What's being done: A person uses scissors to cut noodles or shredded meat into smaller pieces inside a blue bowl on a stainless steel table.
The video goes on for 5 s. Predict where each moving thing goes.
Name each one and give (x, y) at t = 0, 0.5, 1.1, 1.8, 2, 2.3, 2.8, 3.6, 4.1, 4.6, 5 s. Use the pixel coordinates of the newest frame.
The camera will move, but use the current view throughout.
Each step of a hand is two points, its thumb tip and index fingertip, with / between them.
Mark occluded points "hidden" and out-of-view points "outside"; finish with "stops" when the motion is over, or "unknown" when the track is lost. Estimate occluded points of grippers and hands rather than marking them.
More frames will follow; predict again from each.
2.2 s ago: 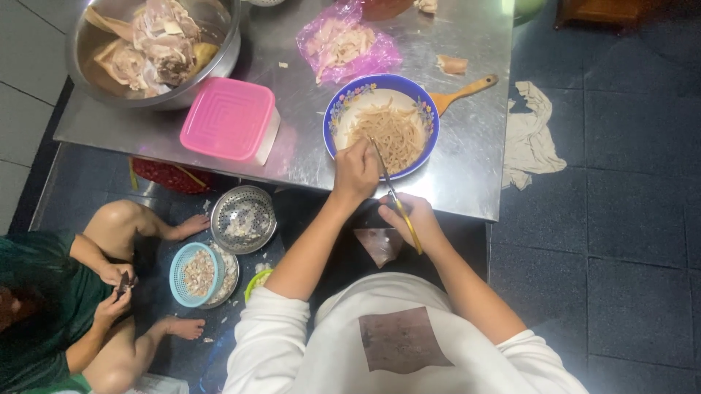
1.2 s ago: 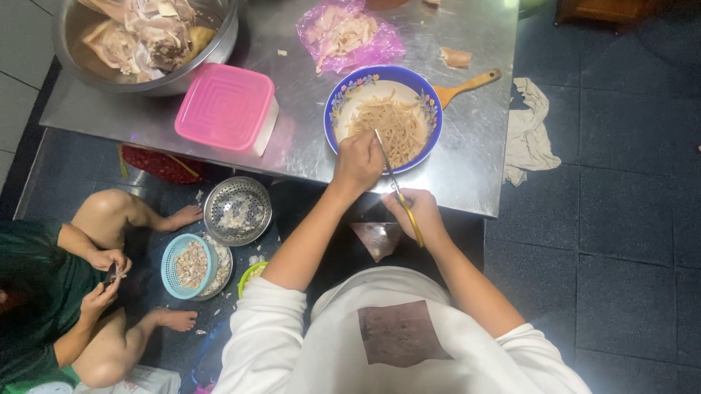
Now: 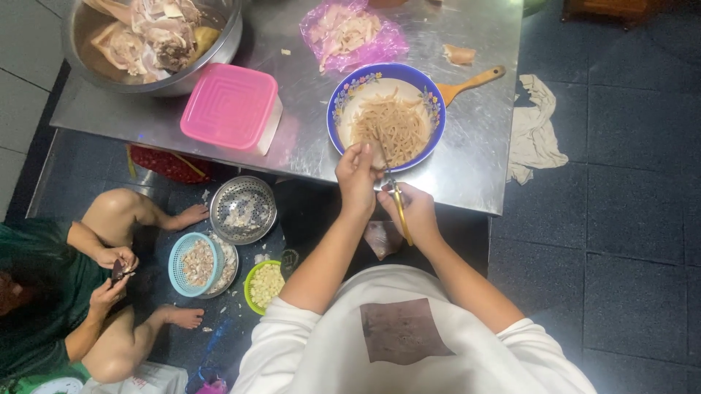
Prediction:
right hand: (378, 193)/(383, 190) (372, 197)/(380, 192) (372, 198)/(377, 184) (383, 194)/(386, 201) (388, 194)/(391, 198) (382, 197)/(385, 193) (388, 192)/(389, 198) (390, 185)/(390, 193) (384, 190)/(388, 187) stops

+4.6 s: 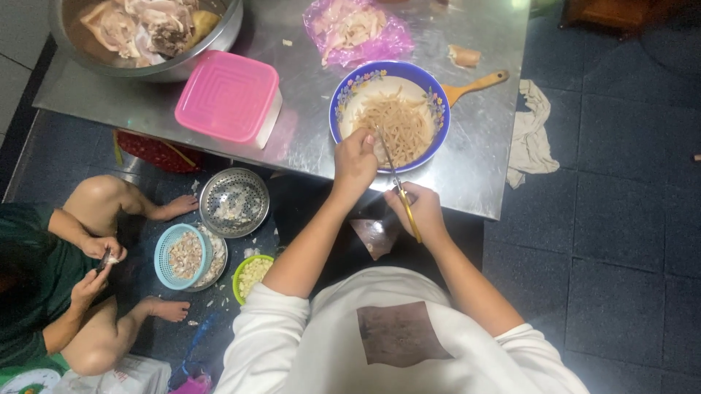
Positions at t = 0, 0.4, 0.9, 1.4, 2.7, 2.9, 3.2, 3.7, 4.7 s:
small pale piece of pork skin: (378, 150) (379, 150) (377, 152) (386, 146) (391, 153) (390, 158) stops
left hand: (369, 137)/(378, 140) (370, 135)/(377, 146) (371, 133)/(380, 141) (384, 138)/(391, 147) (387, 141)/(390, 141) (390, 144)/(387, 139) (386, 144)/(384, 140) (387, 141)/(382, 137) (385, 151)/(382, 143)

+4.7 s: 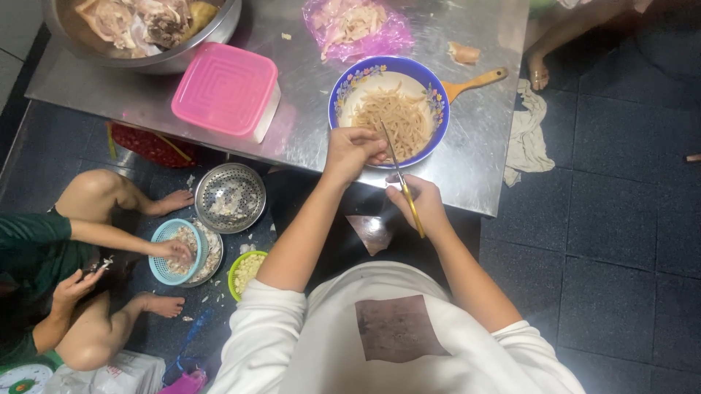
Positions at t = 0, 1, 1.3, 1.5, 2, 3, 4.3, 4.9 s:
gold-handled scissors: (401, 180) (402, 177) (402, 177) (402, 176) (402, 180) (410, 177) (418, 172) (417, 175)
small pale piece of pork skin: (386, 150) (390, 148) (387, 152) (387, 151) (383, 148) (379, 142) (392, 134) (395, 127)
left hand: (386, 143)/(382, 135) (392, 137)/(388, 134) (393, 145)/(391, 142) (391, 146)/(387, 141) (386, 146)/(384, 141) (387, 137)/(384, 126) (391, 130)/(389, 120) (393, 117)/(392, 109)
right hand: (383, 189)/(386, 181) (389, 185)/(392, 182) (382, 185)/(387, 182) (389, 183)/(391, 183) (382, 194)/(391, 180) (396, 186)/(412, 174) (404, 186)/(410, 174) (402, 184)/(407, 177)

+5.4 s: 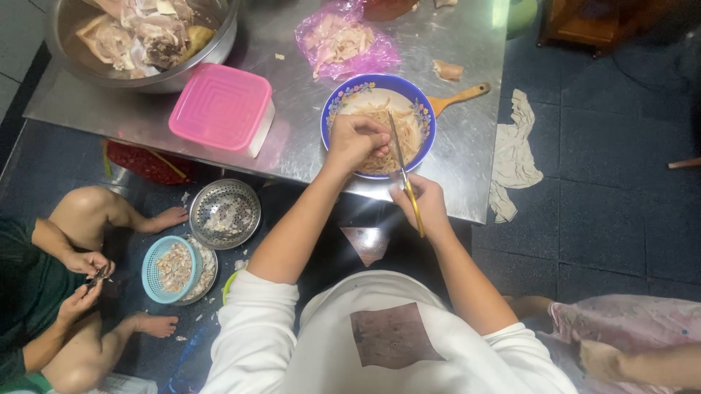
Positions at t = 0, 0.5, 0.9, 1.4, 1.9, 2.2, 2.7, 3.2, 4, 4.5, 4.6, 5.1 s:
gold-handled scissors: (405, 180) (412, 183) (407, 184) (409, 188) (407, 185) (408, 186) (406, 189) (403, 190) (396, 196) stops
small pale piece of pork skin: (389, 142) (389, 140) (387, 143) (383, 142) (384, 140) (383, 140) (378, 137) (367, 133) (368, 137) (367, 136) (366, 134) (371, 143)
left hand: (390, 136)/(390, 130) (387, 133)/(386, 125) (385, 137)/(384, 131) (381, 137)/(381, 131) (381, 136)/(381, 130) (381, 136)/(381, 129) (376, 135)/(375, 128) (365, 128)/(364, 121) (369, 128)/(364, 108) (367, 134)/(362, 112) (367, 135)/(361, 113) (372, 143)/(368, 113)
right hand: (387, 187)/(391, 180) (395, 191)/(400, 186) (393, 198)/(398, 187) (390, 199)/(395, 188) (392, 200)/(395, 190) (394, 198)/(398, 188) (392, 197)/(395, 200) (392, 201)/(394, 200) (389, 207)/(380, 209) (389, 209)/(375, 211) (389, 211)/(376, 214) (384, 209)/(371, 207)

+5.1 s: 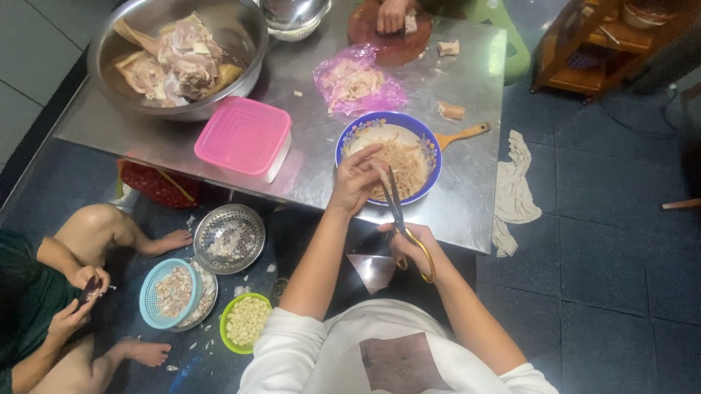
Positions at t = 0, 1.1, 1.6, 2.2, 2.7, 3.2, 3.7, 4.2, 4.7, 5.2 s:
gold-handled scissors: (400, 223) (402, 216) (404, 216) (403, 213) (402, 210) (401, 211) (436, 216) (456, 213) (464, 203) (465, 207)
left hand: (382, 172)/(379, 144) (394, 176)/(392, 140) (394, 177)/(392, 141) (397, 179)/(396, 149) (398, 179)/(397, 147) (395, 176)/(394, 148) (381, 157)/(376, 149) (324, 149)/(342, 127) (375, 144)/(375, 106) (350, 88)/(355, 83)
right hand: (393, 233)/(380, 232) (394, 223)/(382, 223) (396, 223)/(387, 227) (396, 219)/(387, 225) (396, 214)/(387, 232) (392, 220)/(391, 234) (414, 217)/(424, 209) (442, 219)/(440, 212) (450, 204)/(445, 201) (450, 210)/(440, 209)

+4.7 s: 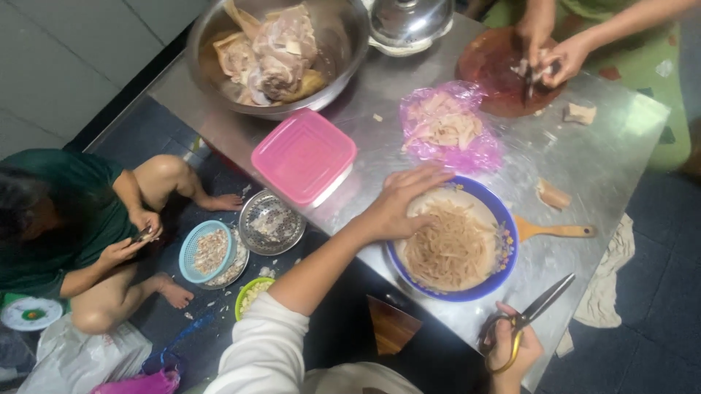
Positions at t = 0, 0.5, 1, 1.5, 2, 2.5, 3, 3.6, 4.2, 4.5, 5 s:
gold-handled scissors: (520, 321) (519, 327) (507, 333) (487, 315) (515, 322) (489, 321) (468, 304) (474, 191) (492, 175) (497, 194) (485, 325)
curled tan piece of pork skin: (553, 195) (553, 195) (555, 201) (547, 175) (494, 234) (469, 285) (464, 272) (457, 148) (438, 126) (441, 154) (458, 259)
left hand: (434, 217)/(450, 174) (433, 128)/(441, 123) (541, 204)/(545, 195) (541, 179)/(556, 173) (483, 233)/(477, 223) (472, 294)/(475, 283) (463, 268)/(462, 257) (467, 150)/(468, 142) (427, 132)/(426, 122) (446, 157)/(444, 137) (455, 243)/(459, 233)
right hand: (502, 317)/(498, 304) (499, 324)/(487, 313) (488, 324)/(489, 313) (473, 309)/(474, 321) (475, 327)/(522, 305) (448, 337)/(501, 310) (438, 307)/(471, 285) (448, 193)/(459, 193) (465, 161)/(476, 162) (482, 202)/(482, 216) (458, 338)/(475, 305)

